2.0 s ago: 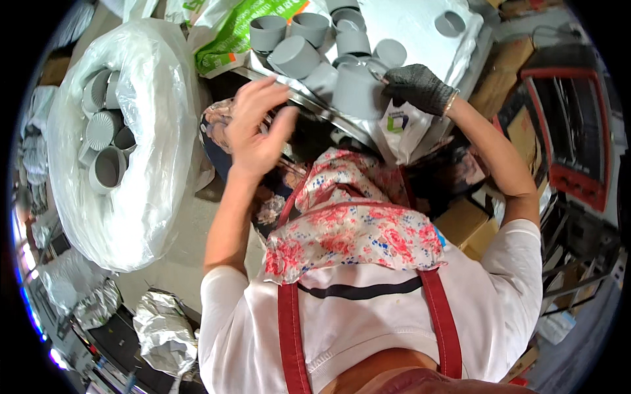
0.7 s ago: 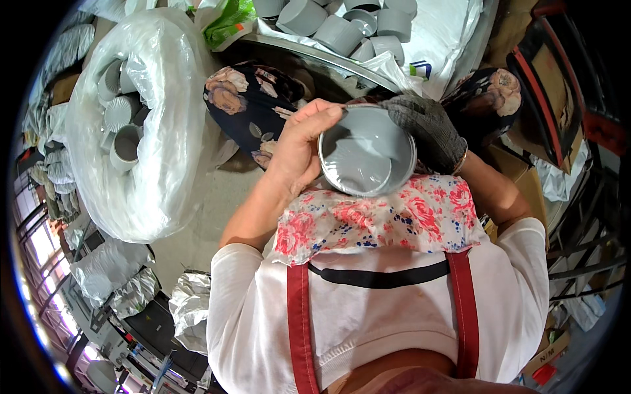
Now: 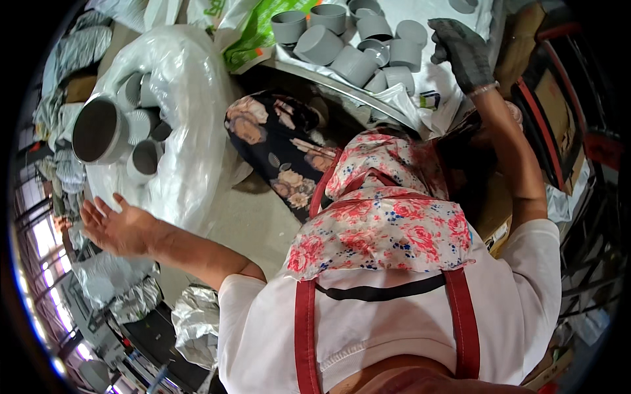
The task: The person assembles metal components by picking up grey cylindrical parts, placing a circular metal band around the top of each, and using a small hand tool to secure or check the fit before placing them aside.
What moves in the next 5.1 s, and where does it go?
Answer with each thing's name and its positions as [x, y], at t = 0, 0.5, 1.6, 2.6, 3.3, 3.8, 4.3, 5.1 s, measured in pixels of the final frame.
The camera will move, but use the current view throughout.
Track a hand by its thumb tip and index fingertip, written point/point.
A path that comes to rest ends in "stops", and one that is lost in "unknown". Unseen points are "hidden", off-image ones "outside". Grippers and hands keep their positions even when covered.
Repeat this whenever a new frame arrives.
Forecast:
grey ribbed plastic cup: [398, 81] [395, 79] [397, 122] [415, 148] [396, 167] [390, 166] [399, 196] [149, 110]
grey ribbed plastic cup: [404, 55] [404, 55] [404, 55] [404, 55] [404, 55] [404, 55] [404, 55] [408, 75]
shiny metal ring: hidden hidden hidden hidden [398, 141] [397, 145] [398, 196] hidden
left hand: [93, 196]/[94, 175] [280, 94]/[290, 108] [387, 102]/[381, 111] [410, 120]/[403, 109] [379, 134]/[377, 135] [379, 123]/[388, 120] [384, 151]/[387, 143] [205, 129]/[205, 115]
right hand: [441, 26]/[431, 26] [390, 83]/[389, 79] [601, 109]/[604, 113] [502, 112]/[504, 100] [426, 154]/[420, 148] [426, 169]/[421, 158] [415, 165]/[402, 138] [412, 94]/[408, 89]

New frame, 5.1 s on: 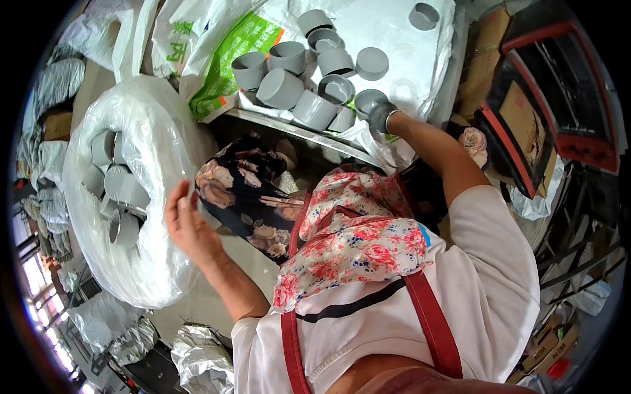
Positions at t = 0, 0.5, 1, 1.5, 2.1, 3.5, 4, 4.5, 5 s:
grey ribbed plastic cup: [370, 102] [404, 183] [376, 159] [393, 179] [362, 215] [108, 176] hidden hidden hidden
grey ribbed plastic cup: [314, 110] [314, 110] [314, 110] [314, 110] [314, 110] [314, 110] [320, 109] [432, 137] [381, 157]
shiny metal ring: hidden hidden hidden [499, 98] [362, 189] [99, 174] hidden hidden hidden
left hand: [181, 200]/[178, 185] [379, 165]/[380, 159] [352, 141]/[355, 146] [380, 153]/[377, 152] [348, 193]/[348, 183] [138, 251]/[142, 221] [262, 161]/[266, 150] [392, 176]/[401, 167] [338, 144]/[339, 158]
right hand: [376, 121]/[372, 116] [423, 148]/[413, 133] [566, 98]/[569, 103] [504, 123]/[502, 108] [388, 193]/[380, 185] [341, 122]/[339, 103] [353, 103]/[349, 95] [422, 112]/[416, 98] [567, 98]/[570, 100]

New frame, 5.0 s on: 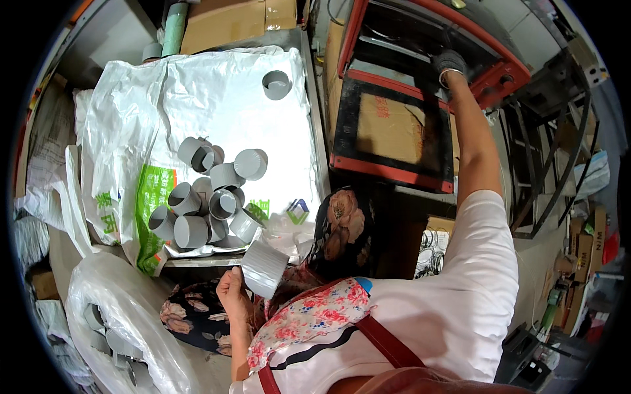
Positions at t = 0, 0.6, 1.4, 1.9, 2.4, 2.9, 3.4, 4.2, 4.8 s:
grey ribbed plastic cup: [263, 268] [277, 289] [261, 324] [263, 338] [128, 359] [102, 334] hidden hidden hidden
grey ribbed plastic cup: [245, 226] [245, 226] [245, 226] [245, 226] [245, 226] [250, 206] [281, 275] [277, 279] [273, 318]
shiny metal ring: hidden hidden [260, 300] [270, 331] [126, 368] hidden hidden hidden hidden
shiny metal ring: hidden hidden hidden hidden hidden hidden hidden [385, 67] [248, 297]
left hand: [233, 270]/[242, 280] [256, 270]/[251, 281] [244, 304]/[249, 294] [236, 315]/[239, 319] [140, 382]/[148, 369] [186, 317]/[183, 307] [259, 278]/[257, 275] [248, 271]/[244, 279] [248, 320]/[238, 294]
right hand: [437, 55]/[441, 54] [329, 182]/[325, 172] [279, 301]/[275, 296] [267, 304]/[258, 297] [240, 210]/[243, 202] [240, 221]/[242, 210] [319, 162]/[316, 143] [395, 84]/[394, 76] [275, 299]/[275, 290]

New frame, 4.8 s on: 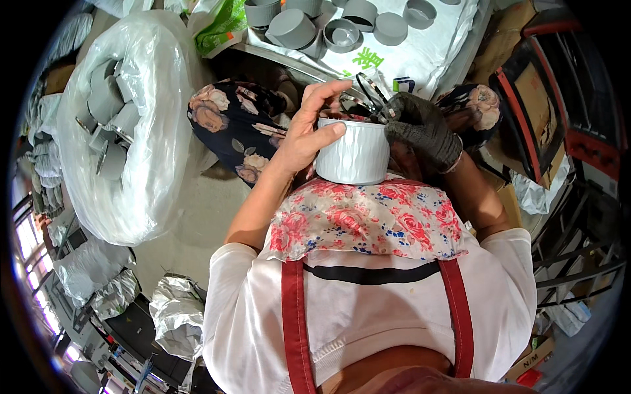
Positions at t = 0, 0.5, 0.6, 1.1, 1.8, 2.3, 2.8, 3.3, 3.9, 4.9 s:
grey ribbed plastic cup: [352, 152] [350, 152] [352, 151] [357, 149] [360, 141] [358, 172] [92, 109] [97, 141] stops
grey ribbed plastic cup: [341, 35] [341, 35] [341, 35] [341, 35] [341, 35] [341, 35] [341, 35] [356, 41] [335, 149] [341, 162]
shiny metal ring: [361, 104] [355, 121] [357, 119] [361, 124] [367, 124] [359, 173] [82, 117] [87, 128] [94, 140] [94, 140]
shiny metal ring: [375, 95] [375, 96] [375, 96] [376, 97] [389, 112] [369, 113] [358, 15] [369, 29] [332, 121] [341, 161]
left hand: [344, 128]/[349, 95] [326, 128]/[326, 121] [327, 124]/[328, 119] [329, 122]/[327, 120] [335, 111]/[353, 110] [343, 120]/[334, 130] [89, 184]/[93, 155] [225, 90]/[227, 80] [329, 138]/[333, 117] [315, 118]/[320, 126]
right hand: [387, 129]/[392, 120] [374, 136]/[372, 128] [376, 136]/[373, 127] [393, 111]/[383, 115] [401, 139]/[396, 128] [379, 132]/[374, 131] [365, 27]/[361, 14] [362, 51]/[363, 51] [362, 131]/[349, 118] [362, 139]/[352, 120]

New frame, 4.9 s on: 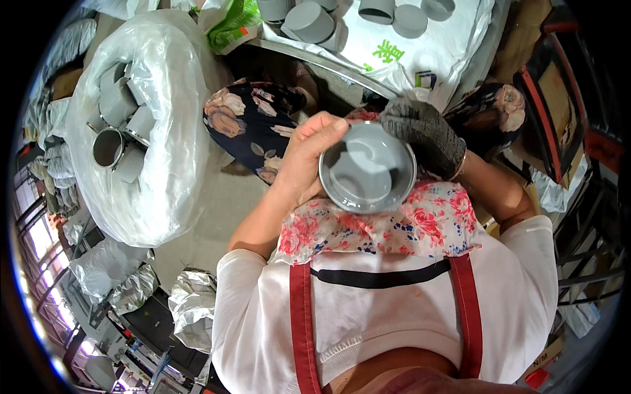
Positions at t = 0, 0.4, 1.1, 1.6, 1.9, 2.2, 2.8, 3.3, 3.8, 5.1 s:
grey ribbed plastic cup: [367, 167] [253, 133] hidden hidden hidden hidden hidden hidden hidden hidden
grey ribbed plastic cup: [309, 22] [309, 22] [310, 28] [402, 112] [374, 83] [351, 70] [323, 85] [327, 88] [335, 81] [337, 62]
shiny metal ring: [367, 167] [242, 126] hidden hidden hidden hidden hidden hidden hidden hidden
bunch of metal rings: hidden hidden hidden hidden hidden [498, 196] [480, 186] [471, 186] [483, 192] [595, 94]
left hand: [340, 123]/[345, 131] [185, 133]/[196, 116] [245, 93]/[251, 87] [383, 73]/[390, 71] [360, 58]/[365, 58] [332, 50]/[337, 49] [310, 83]/[308, 69] [319, 86]/[317, 72] [324, 71]/[323, 78] [332, 66]/[327, 77]
right hand: [388, 144]/[377, 124] [354, 64]/[351, 69] [314, 27]/[322, 22] [411, 122]/[416, 72] [538, 163]/[542, 154] [536, 202]/[535, 206] [461, 180]/[473, 185] [466, 175]/[467, 177] [470, 187]/[472, 184] [597, 99]/[596, 103]

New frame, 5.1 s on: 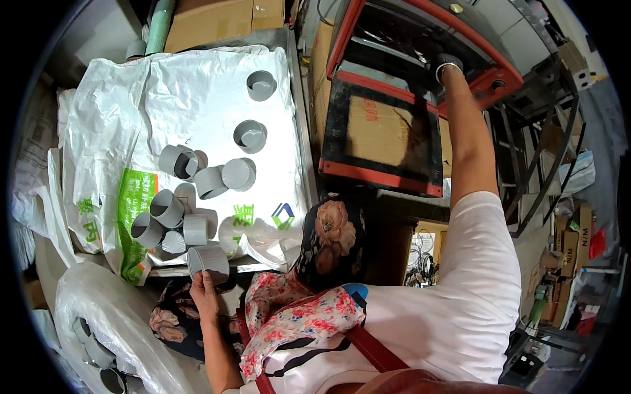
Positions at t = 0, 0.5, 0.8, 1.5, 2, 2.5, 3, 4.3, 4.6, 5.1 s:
grey ribbed plastic cup: [208, 264] [210, 258] [210, 261] [224, 270] [255, 325] [255, 335] [253, 339] [157, 377] hidden hidden
shiny metal ring: hidden hidden hidden [367, 47] [236, 314] [240, 328] [246, 344] hidden hidden hidden
bunch of metal rings: [426, 57] [403, 40] hidden hidden hidden hidden hidden hidden hidden hidden
large clear plastic bag of cups: [118, 335] [118, 335] [118, 335] [118, 335] [118, 335] [118, 335] [118, 335] [133, 359] outside [134, 386]
left hand: [206, 273]/[211, 279] [205, 271]/[210, 277] [205, 272]/[209, 281] [196, 270]/[204, 278] [235, 323]/[219, 300] [224, 331]/[228, 326] [213, 344]/[219, 333] outside unknown
right hand: [432, 55]/[436, 59] [410, 36]/[418, 34] [391, 35]/[396, 32] [376, 59]/[371, 51] [260, 313]/[249, 306] [258, 327]/[252, 320] [250, 333]/[238, 307] [124, 317]/[123, 300] [130, 367]/[129, 365] [138, 336]/[134, 324]

